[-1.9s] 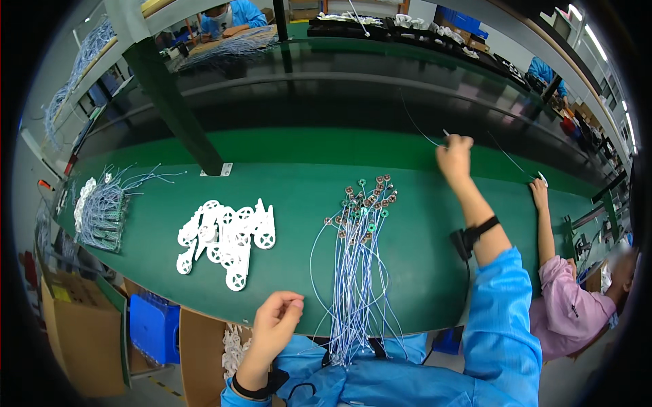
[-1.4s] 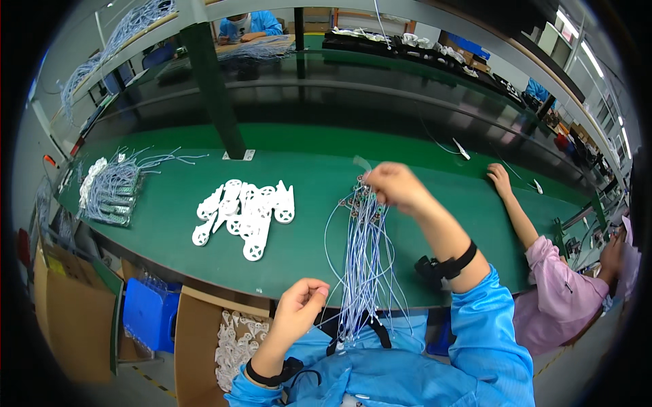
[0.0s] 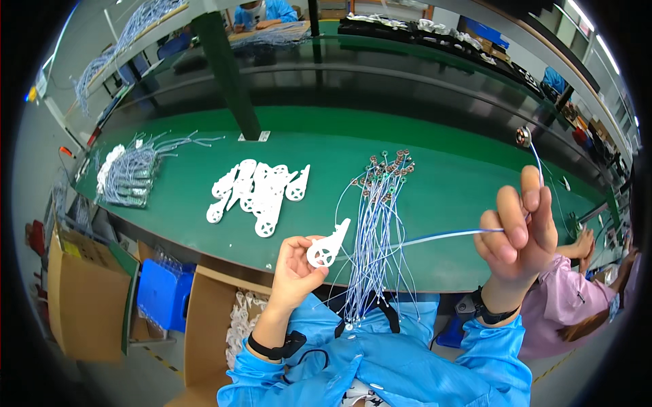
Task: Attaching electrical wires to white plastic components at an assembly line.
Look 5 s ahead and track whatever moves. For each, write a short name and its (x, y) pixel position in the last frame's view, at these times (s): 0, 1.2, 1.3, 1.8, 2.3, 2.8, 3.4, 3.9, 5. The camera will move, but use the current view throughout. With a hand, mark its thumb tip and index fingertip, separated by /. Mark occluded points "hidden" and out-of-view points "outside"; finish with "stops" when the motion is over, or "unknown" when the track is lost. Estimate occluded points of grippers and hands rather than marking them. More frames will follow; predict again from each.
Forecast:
white plastic motor housing: (327, 247) (238, 262) (233, 264) (274, 287) (290, 294) (279, 283) (299, 284) (309, 282) (314, 288)
small motor with blue and white wires: (479, 231) (342, 276) (313, 285) (288, 291) (297, 299) (292, 318) (319, 286) (311, 284) hidden
left hand: (326, 269)/(312, 244) (215, 267)/(231, 246) (210, 268)/(225, 249) (242, 278)/(269, 258) (268, 274)/(292, 268) (259, 270)/(277, 257) (270, 274)/(307, 266) (285, 280)/(301, 261) (298, 285)/(314, 260)
right hand: (545, 185)/(534, 197) (374, 257)/(361, 262) (347, 270)/(339, 274) (298, 296)/(292, 290) (307, 308)/(297, 290) (307, 332)/(295, 317) (335, 295)/(320, 280) (314, 295)/(313, 279) (319, 292)/(313, 276)

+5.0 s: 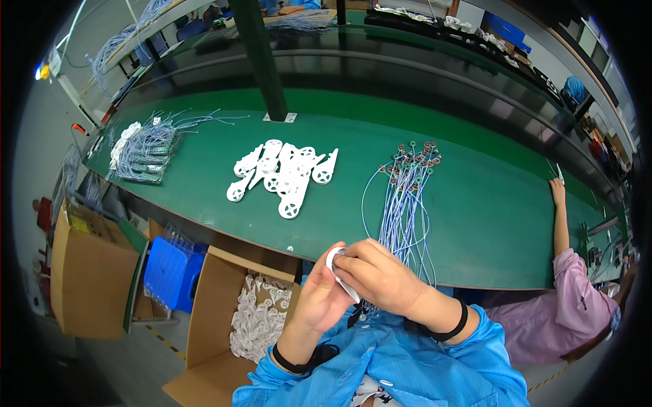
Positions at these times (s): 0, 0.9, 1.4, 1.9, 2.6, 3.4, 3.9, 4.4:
left hand: (324, 269)/(341, 243) (326, 267)/(350, 248) (322, 267)/(346, 247) (328, 259)/(349, 244) (319, 259)/(346, 241) (329, 257)/(355, 252) (320, 253)/(352, 244) (321, 251)/(349, 242)
right hand: (345, 276)/(342, 260) (363, 285)/(345, 265) (352, 279)/(341, 266) (362, 277)/(348, 261) (360, 271)/(345, 254) (370, 275)/(360, 264) (379, 260)/(359, 243) (366, 267)/(359, 250)

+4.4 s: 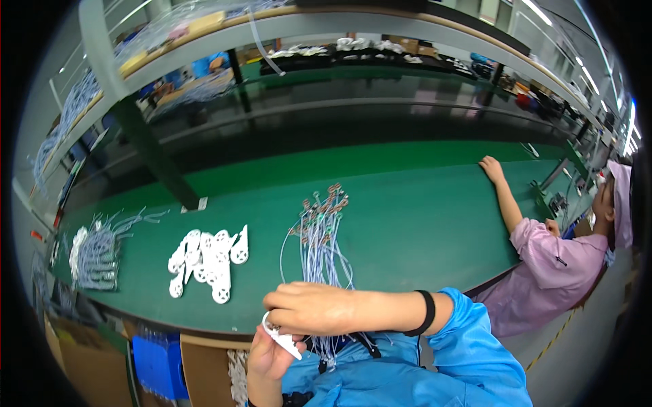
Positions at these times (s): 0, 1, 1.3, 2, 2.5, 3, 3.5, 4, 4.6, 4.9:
white plastic motor housing: (280, 337) (281, 322) (284, 168) (401, 149) (401, 149) (401, 149) hidden hidden hidden hidden
white plastic motor housing: (221, 288) (221, 288) (221, 288) (221, 288) (221, 288) (221, 287) (233, 295) (263, 300) (273, 301) (271, 304)
small motor with blue and white wires: hidden hidden hidden hidden hidden (315, 204) (318, 242) (341, 266) (336, 212) (318, 245)
left hand: (253, 327)/(276, 313) (251, 306)/(270, 293) (203, 333)/(209, 303) (251, 314)/(257, 313) (255, 304)/(260, 303) (238, 300)/(223, 292) (241, 304)/(222, 292) (270, 312)/(251, 293) (279, 311)/(268, 294) (278, 314)/(265, 297)
right hand: (291, 334)/(278, 322) (287, 311)/(282, 300) (293, 174)/(292, 164) (376, 158)/(379, 155) (302, 231)/(296, 227) (313, 187)/(311, 182) (337, 233)/(334, 229) (358, 252)/(354, 248) (353, 216)/(342, 205) (337, 238)/(331, 233)

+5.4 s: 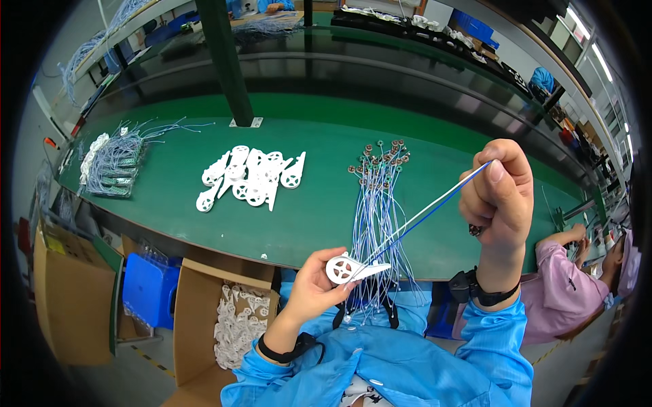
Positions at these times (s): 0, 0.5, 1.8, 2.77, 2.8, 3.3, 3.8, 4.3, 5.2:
white plastic motor housing: (350, 270) (345, 266) (313, 292) (327, 283) (327, 283) (334, 282) (329, 291) (345, 300) (348, 293)
small motor with blue and white wires: (448, 194) (434, 225) (361, 296) (340, 284) (340, 283) (344, 282) hidden hidden (358, 267)
left hand: (351, 284)/(342, 249) (338, 279)/(334, 248) (314, 306)/(298, 269) (339, 309)/(323, 260) (340, 309)/(324, 259) (344, 311)/(324, 258) (321, 314)/(316, 270) (324, 315)/(326, 275) (322, 308)/(336, 263)
right hand: (496, 168)/(482, 155) (467, 214)/(464, 202) (376, 297)/(354, 291) (347, 297)/(336, 277) (347, 297)/(336, 277) (351, 297)/(341, 278) (353, 297)/(331, 287) (355, 305)/(340, 294) (361, 287)/(341, 272)

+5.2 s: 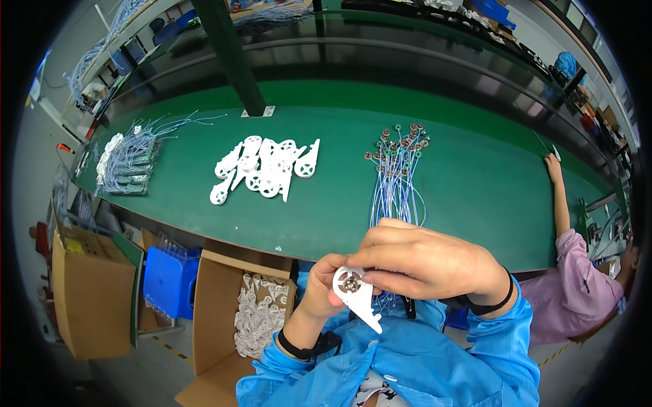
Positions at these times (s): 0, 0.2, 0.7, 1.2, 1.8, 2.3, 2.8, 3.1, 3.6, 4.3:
white plastic motor housing: (356, 295) (356, 300) (364, 280) (474, 80) (495, 118) (495, 118) (495, 118) (495, 118) (495, 118) hidden
small motor with blue and white wires: (351, 283) (355, 286) (430, 110) (439, 79) (483, 101) (483, 101) (483, 101) hidden hidden hidden
white plastic motor housing: (307, 162) (307, 162) (307, 162) (307, 162) (326, 184) (318, 234) (311, 239) (349, 228) (353, 250) (348, 242)
small motor with blue and white wires: hidden hidden hidden hidden hidden (393, 158) (481, 96) (499, 181) (495, 240) (469, 225)
left hand: (332, 305)/(349, 258) (332, 307)/(349, 260) (335, 290)/(343, 245) (307, 196)/(302, 185) (325, 205)/(321, 199) (322, 252)/(317, 249) (313, 258)/(298, 230) (326, 235)/(336, 206) (326, 243)/(354, 215) (320, 235)/(345, 215)
right hand: (371, 287)/(350, 271) (369, 295)/(354, 283) (362, 278)/(350, 267) (476, 88)/(477, 92) (395, 160)/(401, 162) (389, 137)/(393, 141) (540, 90)/(530, 93) (556, 167)/(552, 168) (566, 206)/(562, 199) (545, 199)/(537, 194)

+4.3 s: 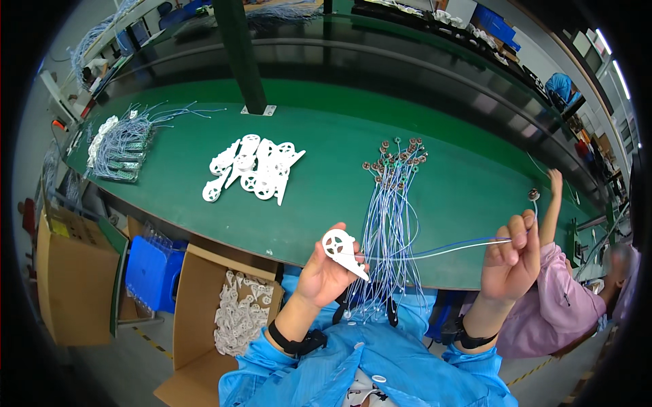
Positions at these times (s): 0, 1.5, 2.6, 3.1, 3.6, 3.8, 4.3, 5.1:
white plastic motor housing: (342, 251) (308, 363) (327, 275) (333, 276) (332, 277) (331, 271) (330, 285) (352, 310)
small motor with blue and white wires: (464, 244) (341, 326) (334, 274) (343, 275) hidden hidden hidden (351, 298)
left hand: (314, 242)/(341, 223) (315, 375)/(282, 319) (312, 288)/(326, 252) (333, 297)/(324, 255) (336, 297)/(327, 256) (336, 288)/(329, 254) (322, 291)/(325, 258) (320, 307)/(352, 270)
right hand: (538, 225)/(531, 220) (375, 315)/(362, 289) (343, 286)/(336, 272) (348, 284)/(349, 270) (348, 288)/(343, 277) (350, 286)/(341, 275) (342, 291)/(333, 278) (365, 309)/(360, 298)

